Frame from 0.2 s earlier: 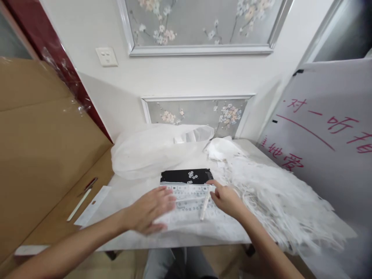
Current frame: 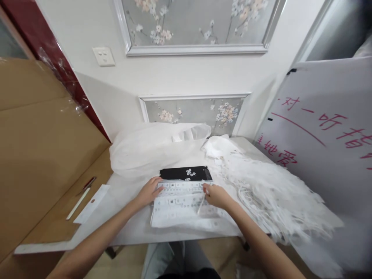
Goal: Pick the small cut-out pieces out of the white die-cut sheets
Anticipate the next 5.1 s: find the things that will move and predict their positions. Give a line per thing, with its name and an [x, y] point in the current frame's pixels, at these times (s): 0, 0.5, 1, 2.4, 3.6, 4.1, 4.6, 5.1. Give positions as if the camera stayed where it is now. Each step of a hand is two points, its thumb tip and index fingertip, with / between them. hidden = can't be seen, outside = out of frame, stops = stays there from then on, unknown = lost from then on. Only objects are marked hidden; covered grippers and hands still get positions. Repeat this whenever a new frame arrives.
stack of white die-cut sheets: [180, 204] [184, 201] [180, 205] [195, 203] [186, 207] stops
white pen-shaped picking tool: [201, 204] [210, 202] [197, 185] [227, 182] [180, 170] [178, 175] [179, 182] [182, 172]
left hand: [163, 186]/[165, 180] [163, 184]/[164, 183] [166, 184]/[170, 182] [168, 173]/[165, 178] [165, 176]/[168, 173] stops
right hand: [210, 195]/[206, 191] [214, 186]/[208, 190] [181, 180]/[189, 178] [220, 172]/[228, 178] [169, 174]/[170, 175] [168, 176]/[169, 176] [168, 177]/[167, 176] [172, 172]/[172, 171]

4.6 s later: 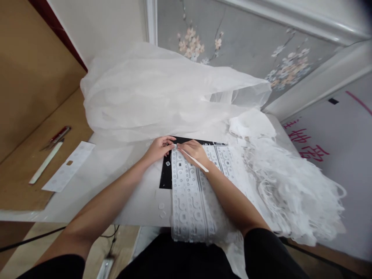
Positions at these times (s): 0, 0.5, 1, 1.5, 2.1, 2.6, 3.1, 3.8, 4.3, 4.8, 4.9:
white pen-shaped picking tool: [194, 160] [201, 148] [205, 149] [205, 150] [204, 153] [206, 161] [212, 148] [221, 149] [219, 151] stops
left hand: [176, 145]/[176, 140] [175, 147]/[177, 140] [180, 147]/[179, 147] [180, 146]/[179, 147] [181, 147]/[181, 148] [180, 146]/[179, 147] [180, 147]/[179, 148] [200, 149]/[193, 148] [195, 146]/[194, 146] stops
right hand: [180, 150]/[177, 148] [186, 144]/[185, 142] [193, 149]/[192, 147] [192, 150]/[191, 147] [190, 152]/[188, 149] [190, 151]/[187, 148] [200, 144]/[198, 142] [208, 149]/[205, 148] [206, 151]/[204, 148] stops

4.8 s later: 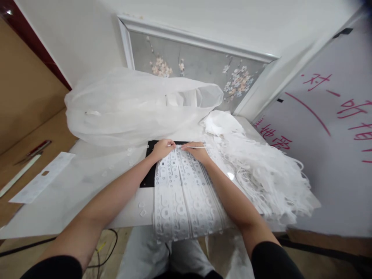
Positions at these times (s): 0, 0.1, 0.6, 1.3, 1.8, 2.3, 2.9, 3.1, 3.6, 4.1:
white pen-shaped picking tool: [194, 147] [194, 147] [195, 155] [202, 146] [201, 146] [198, 147] [197, 148] [195, 152] [194, 158] [207, 143]
right hand: [183, 148]/[182, 146] [183, 148]/[182, 147] [181, 150]/[179, 148] [189, 142]/[188, 143] [188, 146]/[188, 144] [185, 147]/[185, 145] [184, 147]/[184, 146] [182, 149]/[181, 148] [182, 148]/[181, 148] [195, 143]/[195, 143]

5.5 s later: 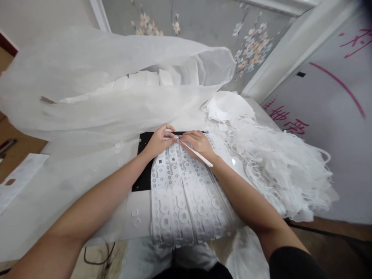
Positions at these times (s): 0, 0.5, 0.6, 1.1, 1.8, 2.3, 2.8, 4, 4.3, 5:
stack of white die-cut sheets: [189, 191] [190, 191] [190, 191] [190, 190] [189, 191] [189, 191] [190, 191] [187, 193] [184, 194] [182, 194]
white pen-shaped picking tool: [197, 153] [196, 153] [200, 150] [211, 132] [207, 134] [202, 141] [207, 138] [180, 151] [176, 159] [174, 161]
left hand: [179, 140]/[175, 132] [179, 139]/[174, 132] [179, 139]/[174, 132] [176, 139]/[175, 133] [176, 139]/[175, 133] [178, 139]/[176, 133] [176, 139]/[175, 133] [153, 155]/[155, 138] [152, 165]/[154, 140] [150, 164]/[157, 142]
right hand: [181, 142]/[179, 142] [181, 139]/[180, 141] [184, 136]/[183, 137] [197, 133]/[196, 132] [192, 136]/[192, 134] [187, 141]/[187, 141] [192, 135]/[190, 135] [160, 160]/[162, 159] [155, 166]/[157, 165] [153, 167]/[155, 166]

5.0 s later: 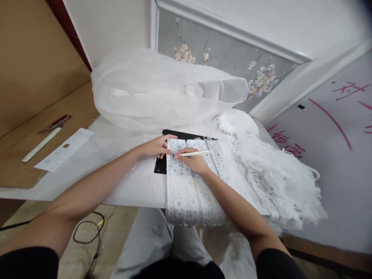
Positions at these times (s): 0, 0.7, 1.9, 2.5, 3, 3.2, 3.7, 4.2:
white pen-shaped picking tool: [192, 153] [191, 167] [201, 152] [200, 156] [193, 169] [197, 167] [210, 151] [205, 148]
left hand: [172, 153]/[178, 138] [174, 152]/[177, 137] [173, 151]/[175, 151] [173, 151]/[175, 150] [173, 149]/[174, 147] [173, 148]/[173, 146] [173, 149]/[173, 147] [186, 156]/[186, 146]
right hand: [176, 155]/[176, 156] [177, 155]/[177, 157] [187, 154]/[187, 154] [185, 156]/[186, 158] [184, 157]/[183, 159] [185, 155]/[185, 159] [193, 147]/[195, 152] [190, 148]/[191, 152]

